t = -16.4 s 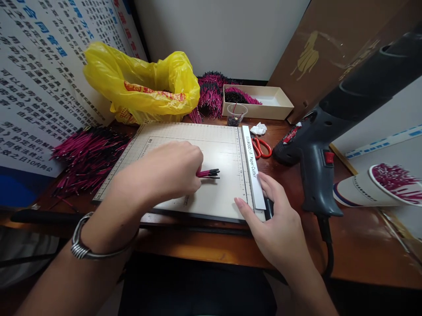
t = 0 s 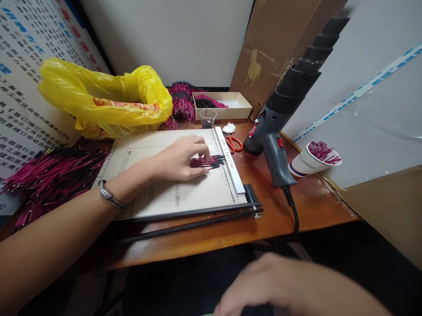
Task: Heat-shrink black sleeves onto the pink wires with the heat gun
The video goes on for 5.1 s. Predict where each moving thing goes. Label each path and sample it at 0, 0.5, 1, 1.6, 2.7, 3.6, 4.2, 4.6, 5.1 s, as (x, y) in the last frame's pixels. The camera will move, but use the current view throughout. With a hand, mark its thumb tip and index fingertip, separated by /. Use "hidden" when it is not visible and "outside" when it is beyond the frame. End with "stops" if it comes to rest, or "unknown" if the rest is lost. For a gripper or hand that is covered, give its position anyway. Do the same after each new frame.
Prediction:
left hand: (209, 171)/(203, 166) (209, 171)/(205, 173) (210, 165)/(205, 168) (213, 166)/(208, 170) (206, 162)/(206, 161) (208, 162)/(206, 160) (209, 161)/(206, 159) (209, 159)/(209, 161) (205, 157)/(205, 162)
right hand: outside/(215, 315) (221, 167)/(221, 157) (225, 169)/(223, 173) (225, 169)/(224, 171) (227, 157)/(221, 148) (228, 158)/(220, 155) (229, 156)/(225, 155) (229, 152)/(231, 159) (230, 149)/(232, 160)

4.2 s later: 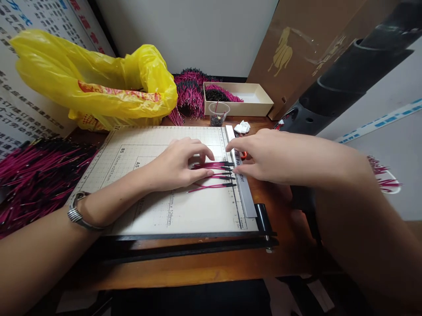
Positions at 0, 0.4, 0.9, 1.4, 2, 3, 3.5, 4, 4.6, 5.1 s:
left hand: (213, 170)/(211, 165) (214, 167)/(214, 167) (209, 164)/(209, 169) (208, 163)/(210, 167) (208, 162)/(212, 167) (195, 164)/(190, 167) (199, 172)/(196, 176) (202, 173)/(197, 176) (206, 166)/(201, 173) (210, 170)/(195, 183)
right hand: (239, 164)/(235, 161) (239, 159)/(241, 168) (241, 156)/(242, 169) (238, 155)/(237, 166) (235, 156)/(236, 165) (229, 174)/(236, 177) (231, 171)/(235, 178) (230, 167)/(239, 175) (232, 163)/(238, 174) (228, 166)/(237, 173)

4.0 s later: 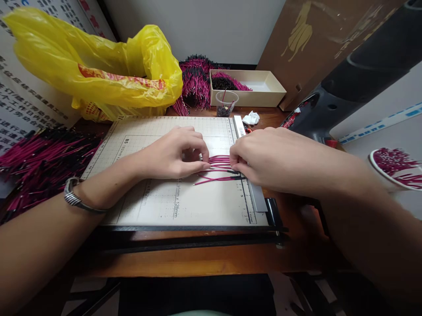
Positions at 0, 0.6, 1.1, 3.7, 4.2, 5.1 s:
left hand: (210, 166)/(204, 169) (214, 158)/(209, 166) (218, 162)/(203, 175) (210, 168)/(205, 174) (212, 171)/(207, 176) (211, 175)/(210, 179)

